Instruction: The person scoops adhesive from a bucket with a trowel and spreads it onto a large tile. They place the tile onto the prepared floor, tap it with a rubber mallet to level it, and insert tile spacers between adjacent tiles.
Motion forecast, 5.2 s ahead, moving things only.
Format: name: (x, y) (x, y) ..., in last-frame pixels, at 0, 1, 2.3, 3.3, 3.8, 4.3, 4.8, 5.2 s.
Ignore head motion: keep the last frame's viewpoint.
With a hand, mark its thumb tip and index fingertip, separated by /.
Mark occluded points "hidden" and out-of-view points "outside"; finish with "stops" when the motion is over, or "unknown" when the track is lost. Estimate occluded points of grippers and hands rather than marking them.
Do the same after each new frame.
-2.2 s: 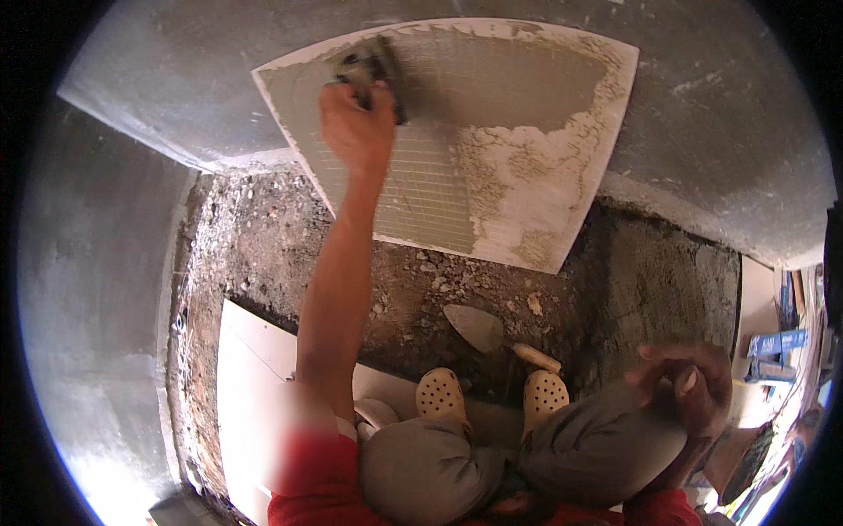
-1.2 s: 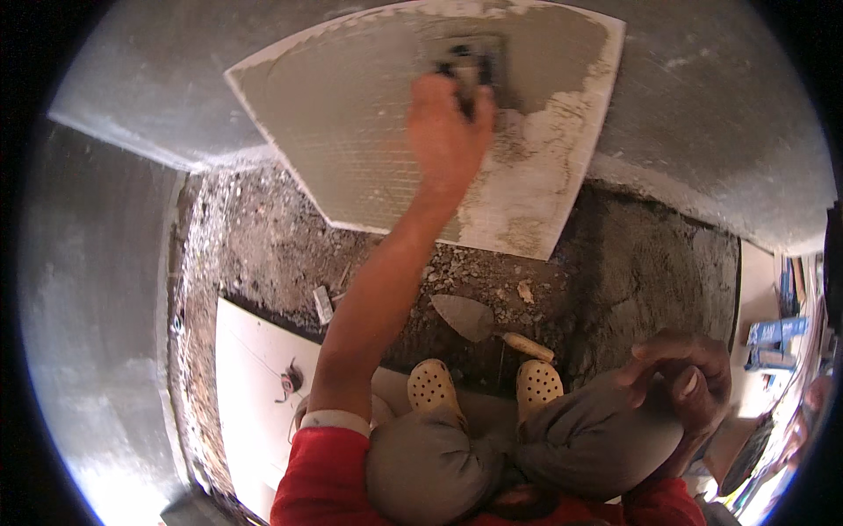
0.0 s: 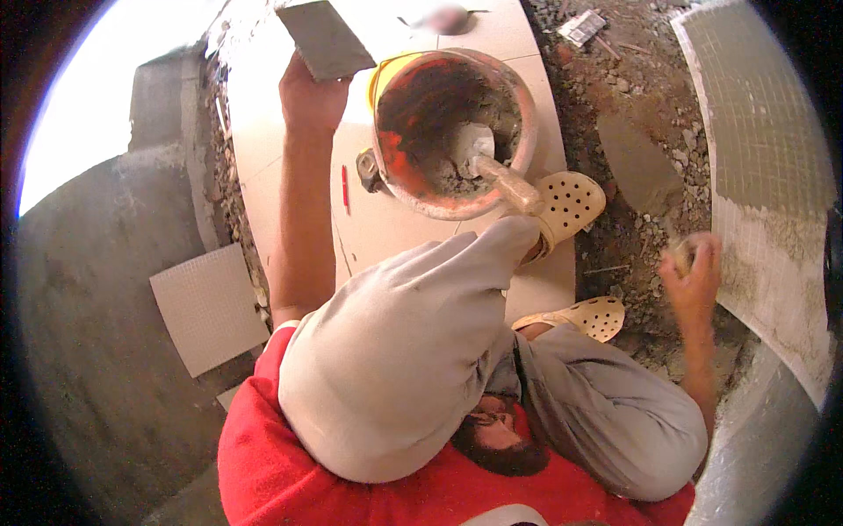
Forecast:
flat rectangular plastering trowel: (324, 41) (357, 82) (359, 37) (316, 9) (740, 98) (702, 215) (741, 221) (721, 236)
pointed trowel with pale yellow wooden handle: (655, 197) (724, 211) stops
mortar-stained scooping trowel: (487, 164) (505, 168) (521, 129) (533, 132) (546, 154) stops
left hand: (343, 55)/(342, 40) (366, 69)/(381, 54) (357, 35)/(382, 24) (312, 26)/outside (718, 67)/(734, 105) (700, 211)/(706, 204) (740, 211)/(731, 196) unknown
right hand: (670, 253)/(686, 241) (532, 213)/(540, 181) (592, 194)/(574, 160) (576, 204)/(567, 154) (663, 267)/(665, 254) (667, 327)/(662, 316) (660, 329)/(655, 317) (663, 333)/(657, 320)

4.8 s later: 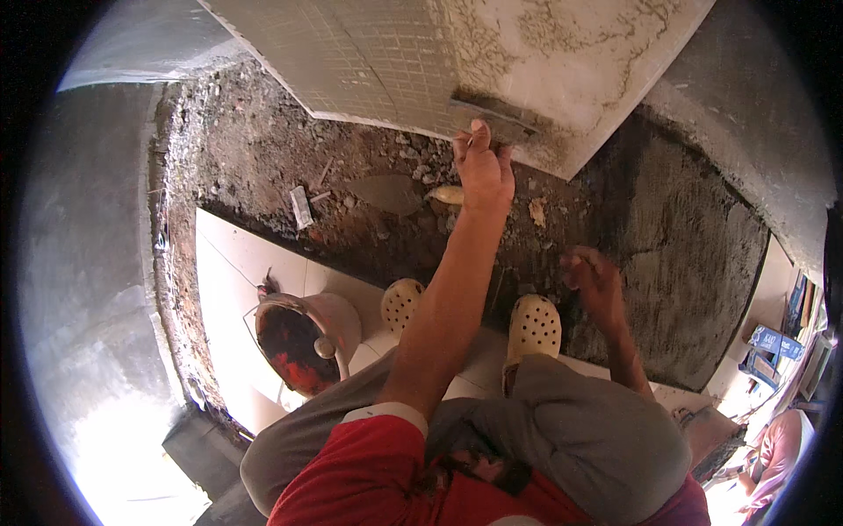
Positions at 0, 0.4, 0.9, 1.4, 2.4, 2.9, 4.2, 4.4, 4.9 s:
flat rectangular plastering trowel: (493, 118) (510, 146) (528, 176) (536, 159) (475, 138) (473, 155) (575, 85) outside (314, 193)
left hand: (475, 123)/(469, 123) outside (515, 184)/(513, 172) (529, 163)/(512, 164) (459, 143)/(454, 135) (464, 153)/(459, 152) (564, 94)/(532, 91) outside/(572, 6) unknown
right hand: (578, 257)/(570, 254) (578, 259)/(571, 254) (574, 256)/(568, 248) (577, 260)/(571, 254) (570, 260)/(565, 253) (568, 253)/(562, 248) (565, 261)/(559, 256) (558, 258)/(552, 251) (555, 253)/(551, 250)

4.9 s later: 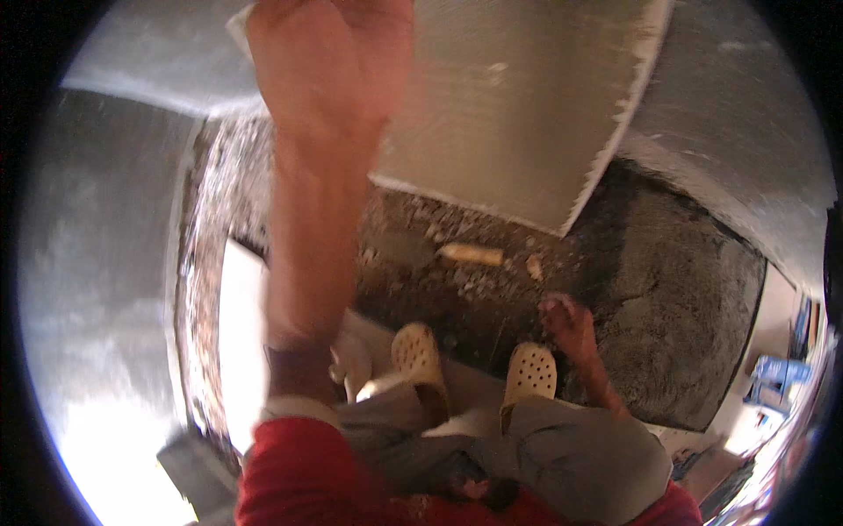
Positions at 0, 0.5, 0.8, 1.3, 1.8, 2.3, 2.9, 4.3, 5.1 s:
flat rectangular plastering trowel: (343, 240) (231, 363) (316, 391) (312, 398) (312, 398) (312, 398) hidden hidden hidden
large cream floor tile: (487, 92) (487, 92) (487, 92) (487, 92) (516, 84) (480, 111) (418, 284) (442, 321) (606, 317)
left hand: outside (232, 351)/(236, 339) (312, 391)/(302, 384) (233, 240)/(238, 235) (277, 45)/(266, 22) (204, 84)/(220, 70) (172, 166)/(195, 171) (213, 222)/(219, 204) (518, 289)/(502, 275)
right hand: (549, 306)/(547, 304) (540, 280)/(542, 269) (539, 222)/(535, 208) unknown

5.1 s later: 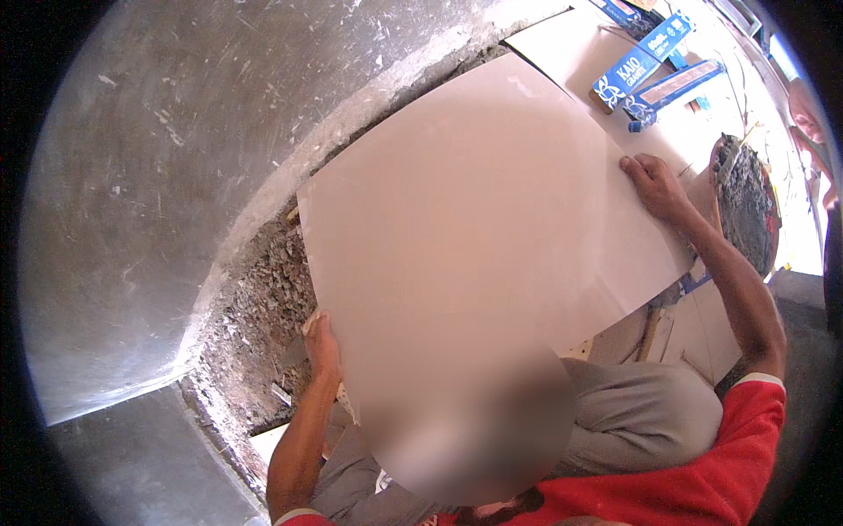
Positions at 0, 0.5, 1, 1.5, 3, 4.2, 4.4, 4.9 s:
large cream floor tile: (481, 237) (487, 206) (480, 187) (481, 188) (481, 202) (471, 190) stops
rubber mallet with wooden handle: (653, 320) (653, 320) (653, 320) (653, 320) (653, 320) (608, 239) (552, 194) (464, 109)
left hand: (322, 314)/(325, 312) (372, 294)/(380, 301) (375, 281)/(386, 292) (380, 273)/(383, 292) (370, 268)/(364, 282) (376, 272)/(368, 287) (404, 263)/(367, 247) (474, 241)/(425, 197)
right hand: (624, 157)/(638, 178) (611, 131)/(624, 147) (610, 129)/(621, 145) (597, 135)/(612, 147) (587, 126)/(593, 125) (613, 279)/(627, 260) (579, 255)/(584, 247) (506, 144)/(517, 139)

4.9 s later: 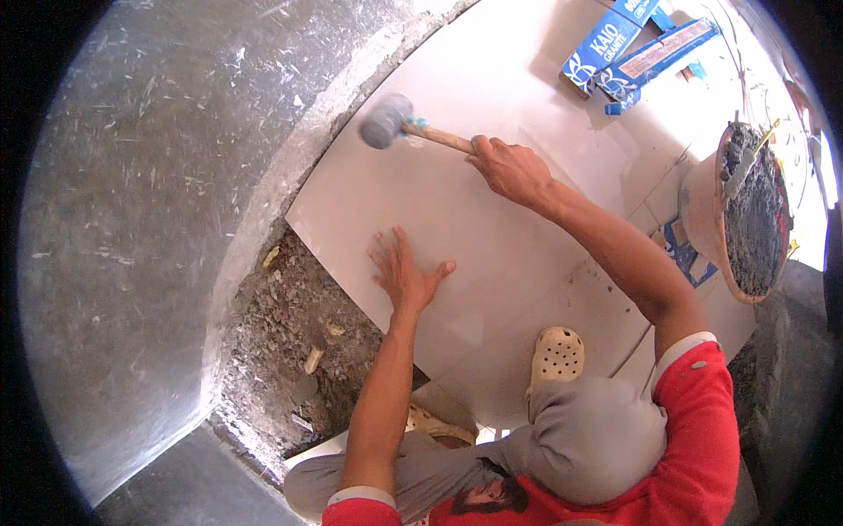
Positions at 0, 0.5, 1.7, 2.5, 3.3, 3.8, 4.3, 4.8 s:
rubber mallet with wooden handle: (415, 129) (395, 124) (441, 173) (425, 159) (422, 125) (418, 215) (379, 143) (469, 96)
left hand: (455, 267)/(395, 227) (454, 270)/(395, 231) (430, 312)/(388, 265) (429, 312)/(385, 264) (436, 305)/(394, 260) stops
right hand: (471, 162)/(484, 152) (455, 167)/(470, 160) (491, 198)/(492, 183) (470, 213)/(467, 204) (468, 199)/(467, 199) (479, 221)/(490, 211) (483, 193)/(493, 191) (510, 180)/(508, 183)

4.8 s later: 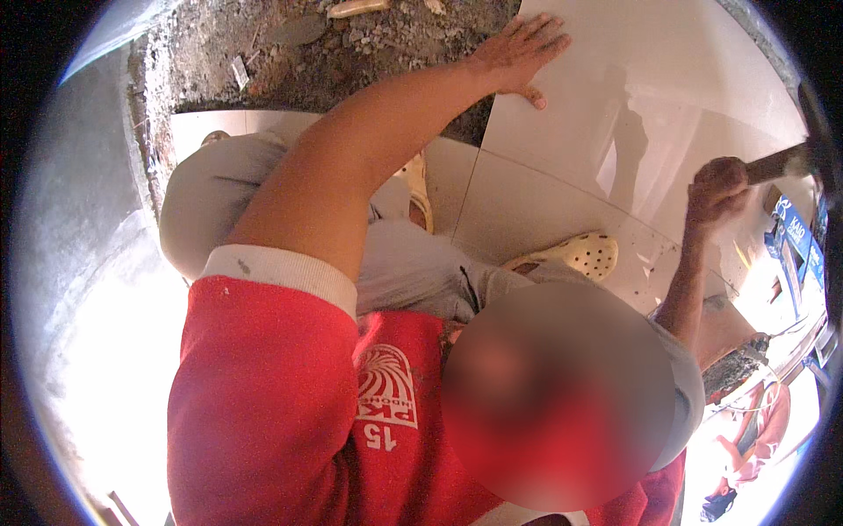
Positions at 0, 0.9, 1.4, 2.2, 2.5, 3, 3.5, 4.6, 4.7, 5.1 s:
rubber mallet with wooden handle: (794, 160) (661, 69) (740, 52) hidden (740, 113) (776, 84) (786, 194) (773, 138) (737, 115) (738, 107)
left hand: (539, 103)/(569, 38) (563, 126)/(598, 49) unknown
right hand: (724, 167)/(713, 159) (653, 133)/(649, 147) (707, 125)/(705, 135) (735, 140)/(729, 148) (707, 136)/(704, 149) (717, 147)/(710, 155) (766, 198)/(763, 192) (731, 168)/(726, 173) (708, 159)/(706, 167) (713, 159)/(709, 167)

